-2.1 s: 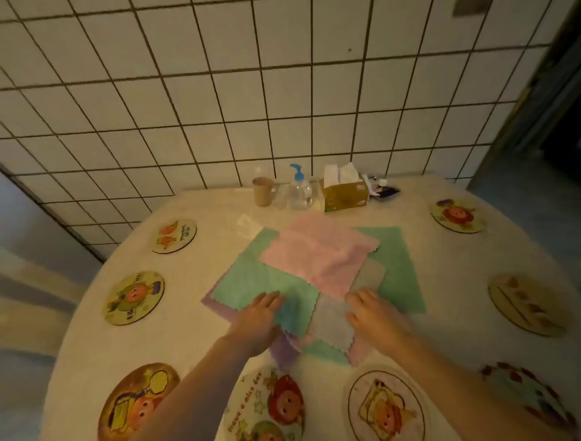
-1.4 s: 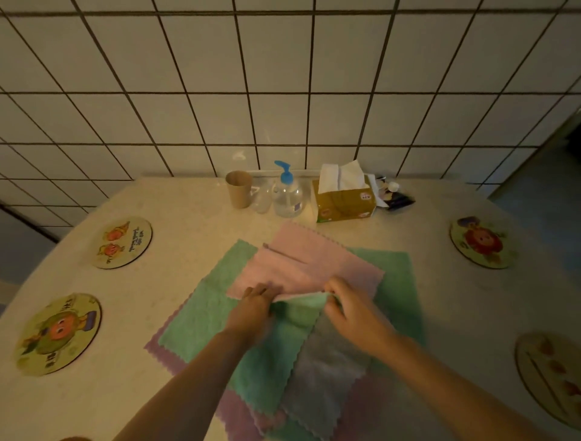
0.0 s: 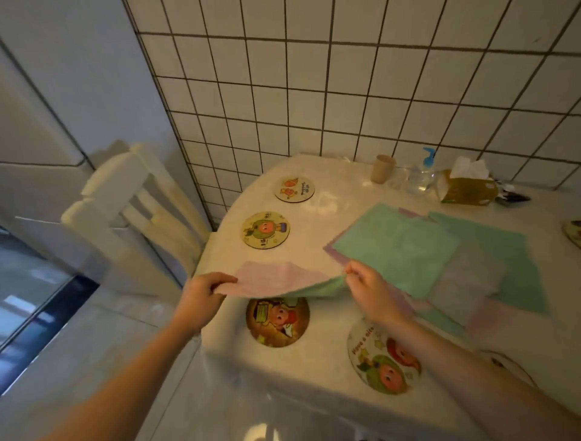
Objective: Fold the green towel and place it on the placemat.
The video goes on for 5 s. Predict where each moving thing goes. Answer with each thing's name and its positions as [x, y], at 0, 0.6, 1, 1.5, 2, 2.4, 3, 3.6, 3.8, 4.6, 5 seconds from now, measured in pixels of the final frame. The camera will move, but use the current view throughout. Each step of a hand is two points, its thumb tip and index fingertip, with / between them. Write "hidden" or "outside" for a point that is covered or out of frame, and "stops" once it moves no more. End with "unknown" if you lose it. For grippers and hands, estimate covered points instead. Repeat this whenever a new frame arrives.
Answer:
green and pink towel: [281, 280] [277, 313] [284, 297] [286, 289] [287, 287] [282, 294] [284, 291] [300, 305] [294, 297] [267, 296] [271, 298]
left hand: [226, 288]/[237, 281] [225, 328]/[226, 329] [238, 293]/[236, 299] [242, 286]/[243, 291] [236, 281]/[232, 281] [274, 353]/[282, 334] [285, 346]/[284, 324] [332, 348]/[324, 336] [315, 331]/[309, 317] [261, 326]/[268, 335] [282, 333]/[276, 344]
right hand: [345, 273]/[350, 287] [339, 325]/[338, 328] [336, 289]/[337, 290] [339, 281]/[340, 287] [342, 280]/[345, 281] [344, 361]/[320, 337] [333, 329]/[315, 324] [346, 300]/[309, 310] [337, 296]/[311, 306] [286, 286]/[294, 289] [261, 285]/[255, 271]

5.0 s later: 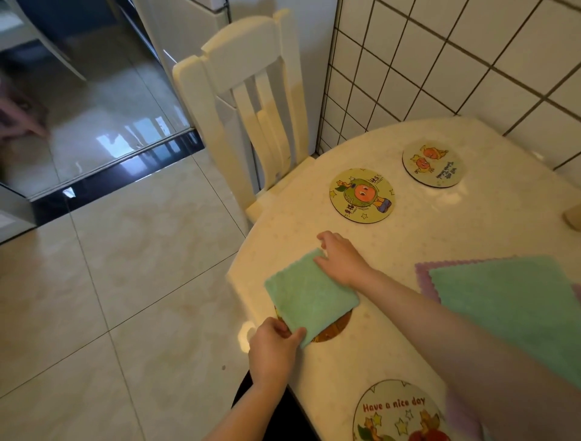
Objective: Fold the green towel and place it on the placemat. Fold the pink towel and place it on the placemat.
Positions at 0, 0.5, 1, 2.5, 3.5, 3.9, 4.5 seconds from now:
green and pink towel: [310, 296] [310, 297] [345, 233] [440, 160] stops
green and pink towel: [513, 311] [513, 311] [513, 311] [513, 311] [548, 336] outside [580, 250]
left hand: [304, 326]/[290, 333] [303, 330]/[294, 335] [312, 232]/[311, 232] [421, 177]/[430, 166] [465, 374]/[492, 359] [492, 294]/[491, 292] [481, 176]/[506, 159]
right hand: [315, 257]/[320, 237] [312, 264]/[320, 262] [384, 223]/[386, 218] [477, 215]/[480, 207] [540, 418]/[526, 413] outside outside

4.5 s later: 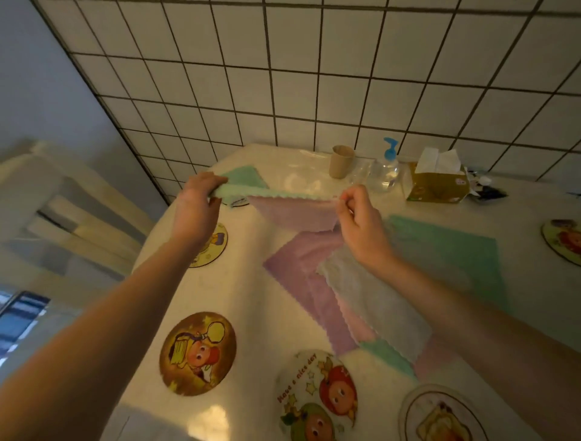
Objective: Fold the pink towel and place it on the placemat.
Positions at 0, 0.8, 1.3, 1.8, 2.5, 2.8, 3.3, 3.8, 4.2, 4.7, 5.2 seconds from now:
green and pink towel: [286, 204] [213, 365] [224, 332] [233, 320] [227, 317] [233, 319] [230, 322] [196, 358] [192, 369] [194, 370] [202, 366]
left hand: [216, 195]/[222, 177] [142, 419]/[154, 410] [170, 311]/[167, 314] [189, 290]/[184, 298] [204, 336]/[215, 318] [193, 369]/[210, 345] [170, 373]/[190, 345] [138, 361]/[150, 353] [181, 435]/[206, 399] [220, 432]/[218, 397] [217, 411]/[217, 390]
right hand: [339, 199]/[341, 203] [277, 431]/[269, 428] [291, 318]/[293, 317] [300, 304]/[301, 306] [268, 354]/[259, 335] [295, 392]/[263, 355] [292, 388]/[264, 357] [240, 429]/[218, 415] outside [236, 381]/[213, 375] [260, 349]/[227, 356]

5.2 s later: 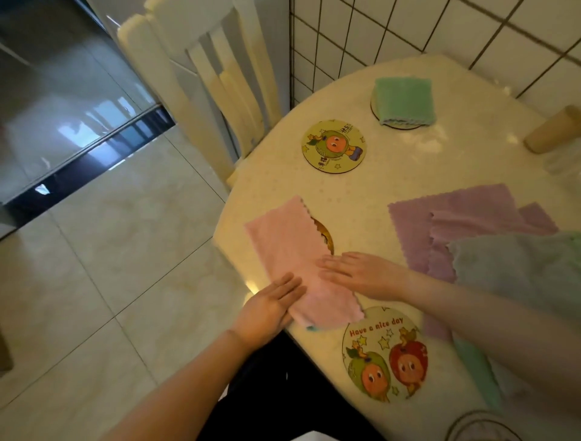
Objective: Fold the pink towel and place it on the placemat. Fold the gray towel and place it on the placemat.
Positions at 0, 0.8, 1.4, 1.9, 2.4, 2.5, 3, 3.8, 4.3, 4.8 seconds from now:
green and pink towel: [301, 266] [287, 238] [286, 239] [288, 241] [282, 233] [281, 223] [315, 149] [335, 151] [339, 141] [335, 144]
left hand: [303, 311]/[303, 291] [262, 232]/[271, 240] [267, 258]/[255, 264] [269, 264]/[261, 263] [267, 258]/[261, 260] [261, 246]/[255, 248] [283, 125]/[279, 127] [314, 124]/[313, 117] [331, 149]/[340, 141] [446, 293]/[451, 292]
right hand: [353, 281]/[322, 269] [309, 215]/[316, 224] [304, 213]/[308, 205] [291, 210]/[296, 201] [289, 200]/[290, 190] [291, 191]/[292, 181] [345, 143]/[349, 136] [360, 163]/[366, 162] [388, 203]/[388, 198] [495, 355]/[500, 353]

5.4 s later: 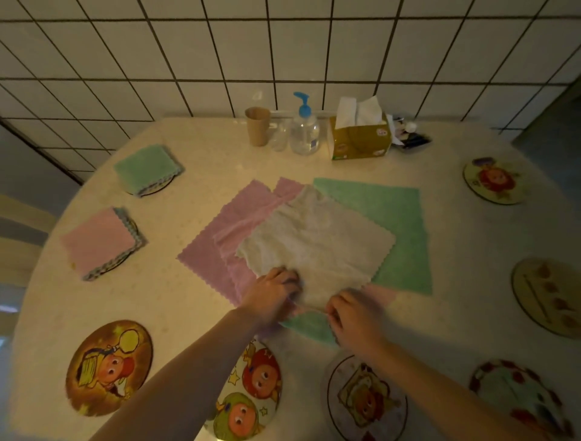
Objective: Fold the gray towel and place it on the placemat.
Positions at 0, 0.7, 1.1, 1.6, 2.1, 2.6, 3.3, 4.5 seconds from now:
gray and purple towel: [316, 246] [309, 210] [195, 224] [103, 400] [111, 407] [149, 350] [153, 341] [136, 355]
left hand: [296, 304]/[302, 288] [236, 201]/[249, 189] [101, 220]/[111, 199] outside/[86, 417] [64, 438]/[73, 427] [107, 329]/[104, 340] [115, 312]/[111, 324] [107, 415]/[123, 382]
right hand: [327, 315]/[331, 317] [360, 191]/[364, 192] [256, 220]/[255, 224] [181, 426]/[186, 435] [215, 425]/[210, 427] [232, 312]/[234, 311] [233, 300]/[242, 307] [246, 418]/[212, 380]

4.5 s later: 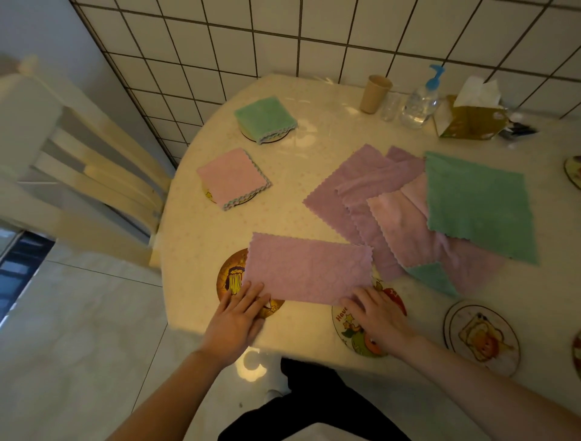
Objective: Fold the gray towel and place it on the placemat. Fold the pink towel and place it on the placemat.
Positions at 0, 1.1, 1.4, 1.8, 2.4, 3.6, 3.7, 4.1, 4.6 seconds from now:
gray and purple towel: [309, 269] [306, 274] [308, 277] [282, 270] [279, 271] [259, 279] [261, 279] [259, 279] [250, 283]
left hand: [262, 320]/[265, 298] [347, 305]/[338, 286] [345, 305]/[328, 292] [277, 290]/[286, 287] [270, 291]/[281, 304] [247, 314]/[243, 321] [249, 315]/[244, 322] [237, 311]/[225, 292] [337, 279]/[335, 262]
right hand: [382, 340]/[349, 306] [364, 250]/[330, 250] [347, 254]/[323, 261] [304, 245]/[312, 246] [293, 241]/[299, 241] [261, 247]/[257, 234] [262, 246]/[258, 235] [270, 239]/[271, 231] [390, 244]/[385, 242]

